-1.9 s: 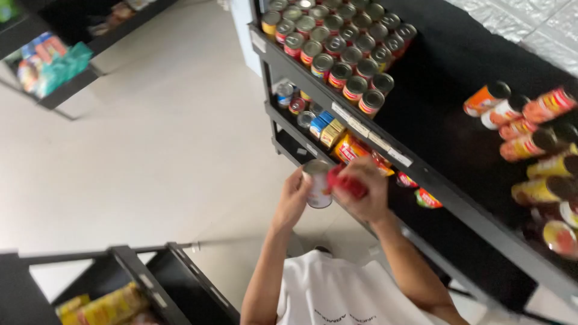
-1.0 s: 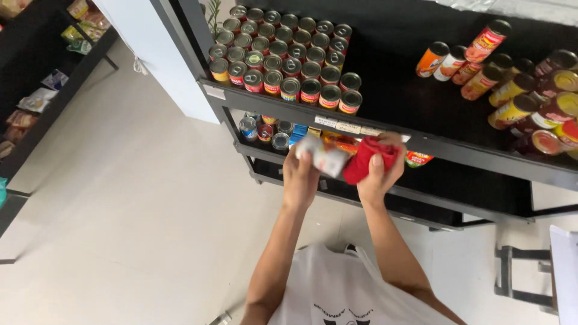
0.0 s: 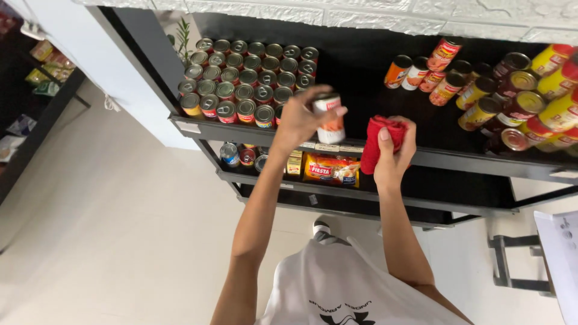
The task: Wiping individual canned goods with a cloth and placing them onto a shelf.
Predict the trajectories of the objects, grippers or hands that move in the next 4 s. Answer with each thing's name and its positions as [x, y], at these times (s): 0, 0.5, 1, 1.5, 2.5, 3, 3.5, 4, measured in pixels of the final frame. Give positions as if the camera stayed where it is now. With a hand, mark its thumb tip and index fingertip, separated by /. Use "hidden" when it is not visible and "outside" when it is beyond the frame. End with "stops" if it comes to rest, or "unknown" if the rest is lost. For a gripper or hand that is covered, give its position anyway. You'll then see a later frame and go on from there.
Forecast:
red cloth: [380, 143] [385, 137] [374, 142] [383, 153] [542, 259] outside outside outside
white can with orange picture: [329, 118] [318, 66] [319, 91] [317, 88] [279, 62] stops
left hand: [342, 112]/[329, 92] [329, 68]/[322, 44] [328, 96]/[330, 83] [324, 87]/[329, 84] [503, 227]/[511, 212] outside outside outside
right hand: [384, 130]/[391, 121] [385, 123]/[393, 114] [370, 130]/[377, 121] [381, 142]/[387, 134] [544, 246]/[553, 243] outside outside outside

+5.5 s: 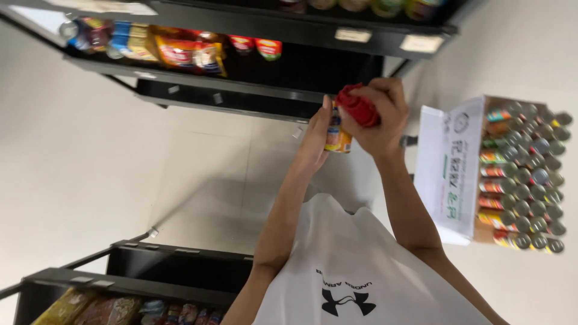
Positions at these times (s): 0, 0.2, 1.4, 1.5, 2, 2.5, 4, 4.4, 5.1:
red cloth: [358, 107] [273, 128] outside outside outside outside outside outside [45, 3]
yellow can with orange picture: [338, 129] [268, 107] [23, 45] [25, 37] [17, 44] [27, 48] outside outside outside
left hand: [326, 101]/[346, 102] [245, 92]/[265, 93] outside outside outside outside outside outside outside
right hand: [342, 109]/[357, 93] [264, 133]/[263, 120] outside outside outside outside outside outside outside

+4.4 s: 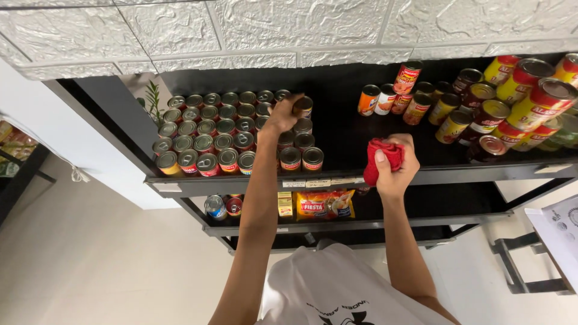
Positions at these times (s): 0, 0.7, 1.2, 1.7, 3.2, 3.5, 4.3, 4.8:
red cloth: [382, 159] [397, 190] [491, 272] outside outside outside [553, 228] [419, 261]
yellow can with orange picture: [303, 107] [156, 91] stops
yellow can with blue logo: hidden hidden outside outside outside outside [553, 247] [417, 291]
left hand: [303, 113]/[303, 90] [336, 137]/[329, 123] [460, 244]/[467, 225] outside outside outside [509, 231]/[510, 225] [389, 279]/[384, 262]
right hand: [378, 151]/[388, 142] [393, 182]/[401, 173] [488, 262]/[498, 258] outside outside outside [538, 232]/[548, 219] [408, 267]/[414, 256]

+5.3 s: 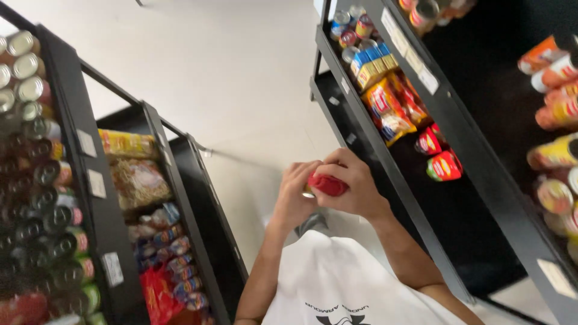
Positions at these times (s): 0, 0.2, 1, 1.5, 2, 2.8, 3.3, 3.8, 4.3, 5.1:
red cloth: [328, 185] [329, 128] [356, 36] [371, 54] [400, 56] [405, 80] [379, 178] outside outside outside
yellow can with blue logo: [310, 187] [303, 108] outside outside outside outside outside hidden hidden hidden
left hand: [322, 190]/[318, 161] [314, 136]/[309, 105] [299, 8]/[322, 20] [369, 9]/outside [459, 11]/outside [466, 33]/[471, 37] [392, 137]/[407, 144] [391, 278]/[398, 295] outside outside
right hand: [318, 188]/[318, 173] [318, 129]/[321, 119] [354, 25]/[369, 30] [373, 40]/[390, 51] [405, 44]/[421, 51] [409, 69]/[420, 72] [385, 171]/[398, 177] [374, 324]/outside outside outside

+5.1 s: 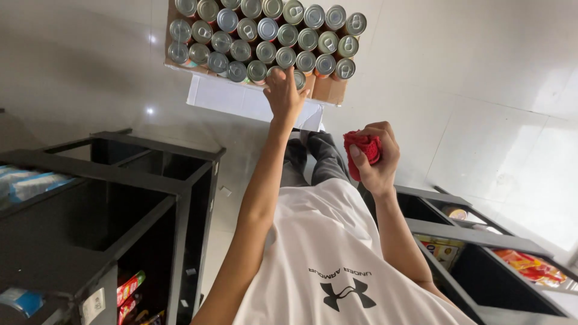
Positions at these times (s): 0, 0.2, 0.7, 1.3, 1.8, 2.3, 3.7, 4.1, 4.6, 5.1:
red cloth: [362, 152] [365, 146] [301, 136] [237, 158] [217, 251] outside outside outside outside outside
red and cream can: [296, 81] [297, 88] [281, 112] [244, 185] [199, 257] outside outside outside outside outside
left hand: [308, 91]/[292, 64] [303, 96]/[294, 76] [261, 112]/[280, 103] [211, 172]/[223, 151] [173, 268]/[176, 246] outside outside outside outside outside
right hand: [352, 149]/[360, 136] [355, 142]/[363, 131] [292, 142]/[294, 122] [219, 166]/[216, 142] [215, 264]/[196, 254] outside outside outside outside outside

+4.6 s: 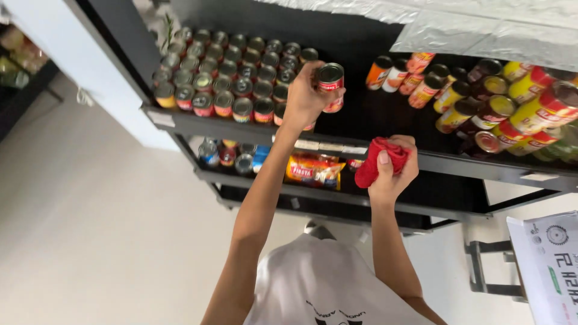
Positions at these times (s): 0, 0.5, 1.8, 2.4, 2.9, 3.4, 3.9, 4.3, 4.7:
red cloth: [380, 161] [383, 157] [476, 254] outside outside outside outside outside outside
red and cream can: [331, 88] [327, 55] [367, 74] hidden hidden hidden hidden hidden hidden
left hand: [342, 91]/[324, 65] [334, 64]/[324, 36] [448, 233]/[446, 219] outside outside outside outside outside outside
right hand: [383, 153]/[391, 143] [381, 147]/[389, 140] [478, 245]/[482, 238] outside outside outside outside outside outside

